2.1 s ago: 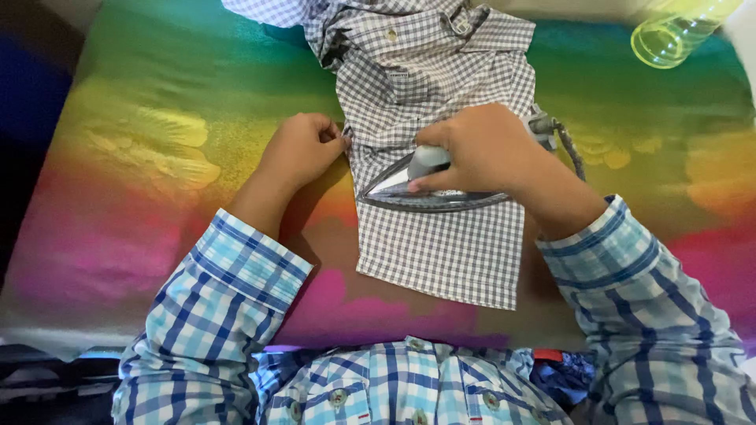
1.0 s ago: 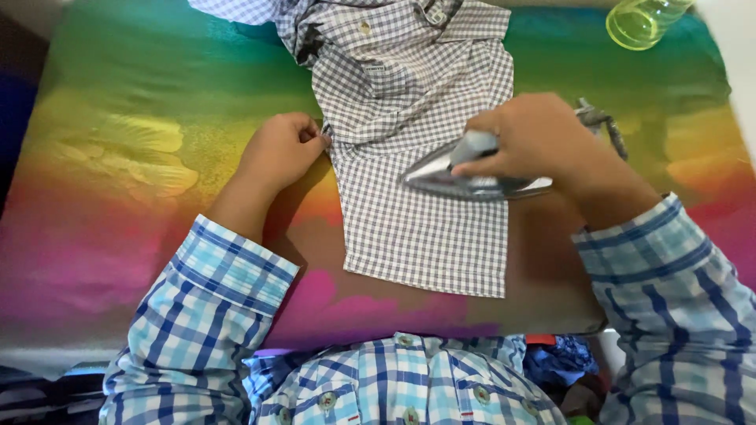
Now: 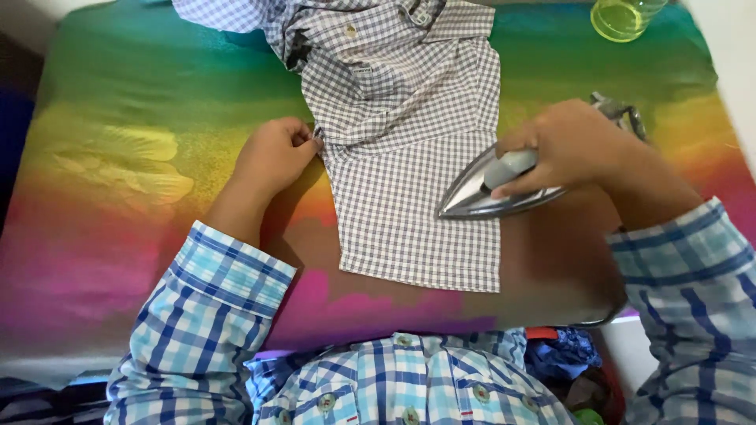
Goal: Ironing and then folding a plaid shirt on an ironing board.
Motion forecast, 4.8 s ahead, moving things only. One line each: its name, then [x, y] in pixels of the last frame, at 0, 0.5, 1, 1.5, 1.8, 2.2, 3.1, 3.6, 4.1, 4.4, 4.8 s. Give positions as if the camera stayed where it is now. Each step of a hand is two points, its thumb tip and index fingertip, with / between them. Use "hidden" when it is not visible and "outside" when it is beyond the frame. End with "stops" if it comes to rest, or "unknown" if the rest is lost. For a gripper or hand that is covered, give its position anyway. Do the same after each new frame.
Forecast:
silver and grey clothes iron: [526, 174] [499, 185] [463, 191] [434, 187] [425, 170] [418, 212] [490, 205] [526, 226] [526, 237] [543, 170] [487, 193]
right hand: [500, 196]/[512, 166] [477, 207]/[472, 169] [437, 214]/[431, 175] [397, 204]/[396, 166] [383, 177]/[394, 139] [392, 239]/[387, 205] [460, 224]/[470, 194] [510, 251]/[506, 226] [497, 263]/[498, 244] [498, 168]/[523, 130] [450, 203]/[462, 165]

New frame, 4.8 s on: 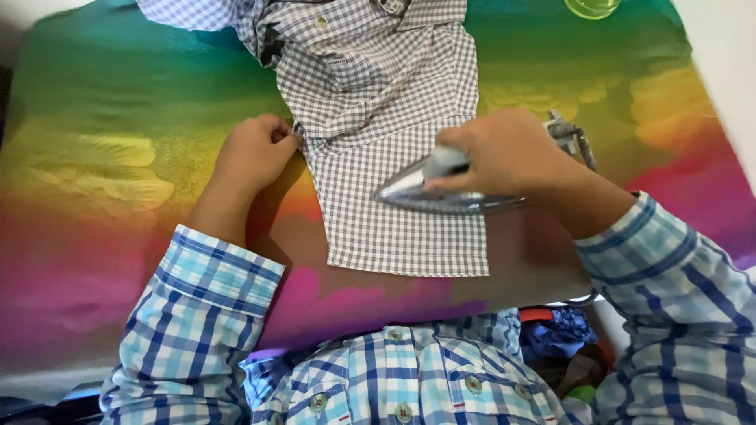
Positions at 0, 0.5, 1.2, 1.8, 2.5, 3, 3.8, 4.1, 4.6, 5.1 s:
silver and grey clothes iron: [468, 178] [511, 129] [494, 119] [461, 114] [416, 148] [399, 156] [420, 171] [427, 208] [458, 203] [498, 200]
right hand: [431, 191]/[442, 152] [471, 135]/[507, 111] [449, 120]/[486, 97] [413, 114]/[431, 62] [385, 171]/[406, 135] [359, 175]/[386, 142] [382, 181]/[394, 142] [407, 240]/[401, 203] [431, 229]/[431, 191] [471, 223]/[486, 194]

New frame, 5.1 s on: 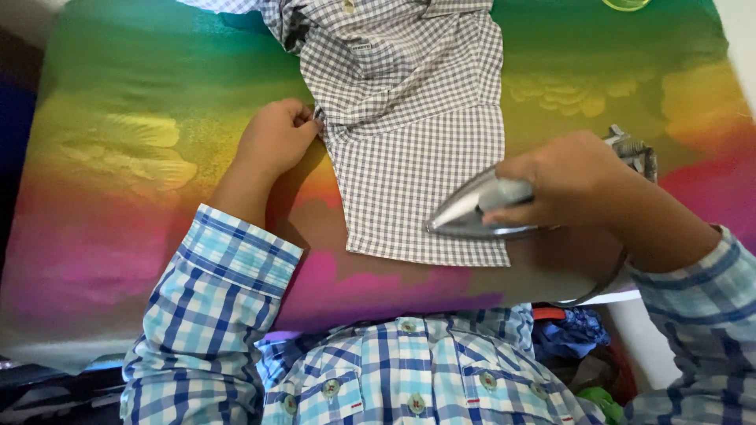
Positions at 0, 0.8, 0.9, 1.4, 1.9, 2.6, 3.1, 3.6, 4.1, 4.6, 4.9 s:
silver and grey clothes iron: [522, 197] [518, 192] [504, 188] [545, 119] [554, 103] [547, 107] [526, 96] [492, 98] [464, 104] [438, 117] [430, 136]
right hand: [493, 219]/[510, 191] [488, 215]/[509, 184] [469, 204]/[491, 178] [498, 101]/[541, 85] [507, 82]/[545, 47] [508, 110]/[549, 88] [474, 85]/[510, 66] [440, 85]/[475, 61] [412, 99]/[448, 75] [387, 118]/[420, 91] [394, 154]/[416, 120]

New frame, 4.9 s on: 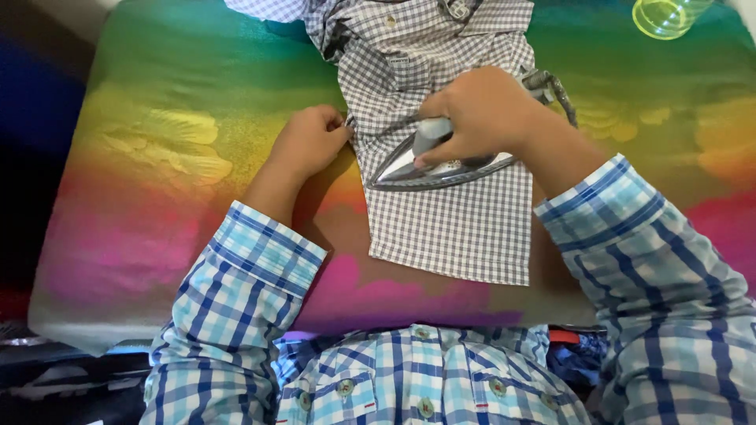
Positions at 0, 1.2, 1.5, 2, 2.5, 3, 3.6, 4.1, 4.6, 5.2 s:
silver and grey clothes iron: [456, 149] [448, 185] [462, 160] [508, 175] [559, 159] [588, 152] [558, 209] [565, 244] [578, 254] [521, 232]
left hand: [348, 129]/[339, 141] [348, 130]/[344, 133] [348, 130]/[342, 131] [357, 119]/[346, 118] [367, 148]/[346, 136] [367, 140]/[342, 141] stops
right hand: [419, 163]/[443, 132] [420, 205]/[421, 169] [419, 162]/[433, 132] [464, 179]/[482, 143] [512, 164]/[537, 132] [543, 154]/[593, 138] [527, 222]/[561, 198] [528, 268]/[566, 252] [548, 273]/[567, 258] [489, 256]/[531, 231]

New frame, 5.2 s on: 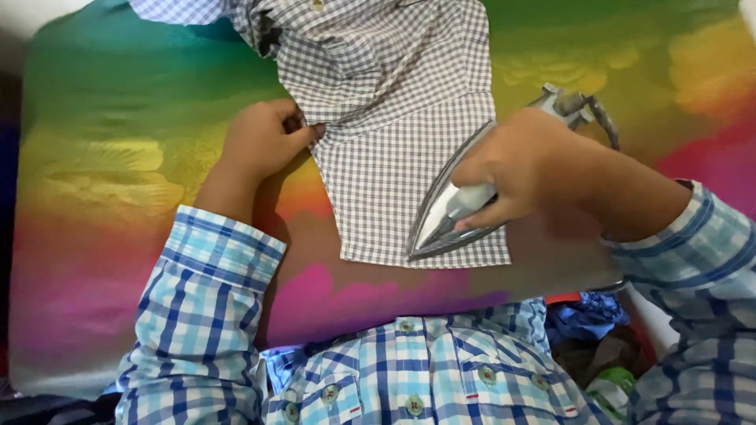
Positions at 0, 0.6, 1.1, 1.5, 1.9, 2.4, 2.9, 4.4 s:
silver and grey clothes iron: [487, 196] [433, 183] [404, 192] [417, 125] [417, 142] [461, 129] [511, 112] [562, 99]
right hand: [459, 226]/[497, 193] [406, 211]/[439, 179] [373, 219]/[400, 182] [372, 130]/[390, 90] [375, 156]/[384, 116] [418, 140]/[429, 99] [466, 122]/[486, 87] [511, 106]/[543, 78]

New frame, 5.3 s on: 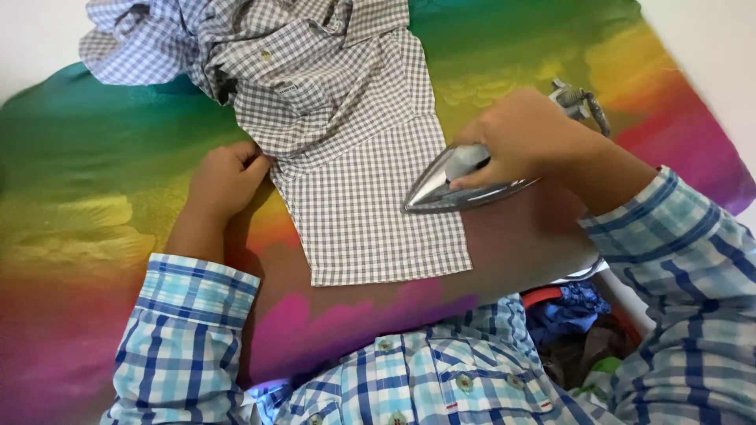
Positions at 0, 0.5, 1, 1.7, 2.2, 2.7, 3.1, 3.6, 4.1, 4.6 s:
silver and grey clothes iron: [487, 170] [477, 188] [448, 193] [405, 160] [385, 151] [370, 157] [358, 173] [363, 205] [374, 224] [393, 224]
right hand: [454, 191]/[468, 154] [447, 217]/[459, 181] [420, 216]/[411, 183] [368, 173]/[377, 135] [346, 169]/[364, 133] [329, 175]/[353, 139] [327, 199]/[315, 161] [339, 240]/[327, 203] [357, 258]/[349, 227] [376, 258]/[369, 225]

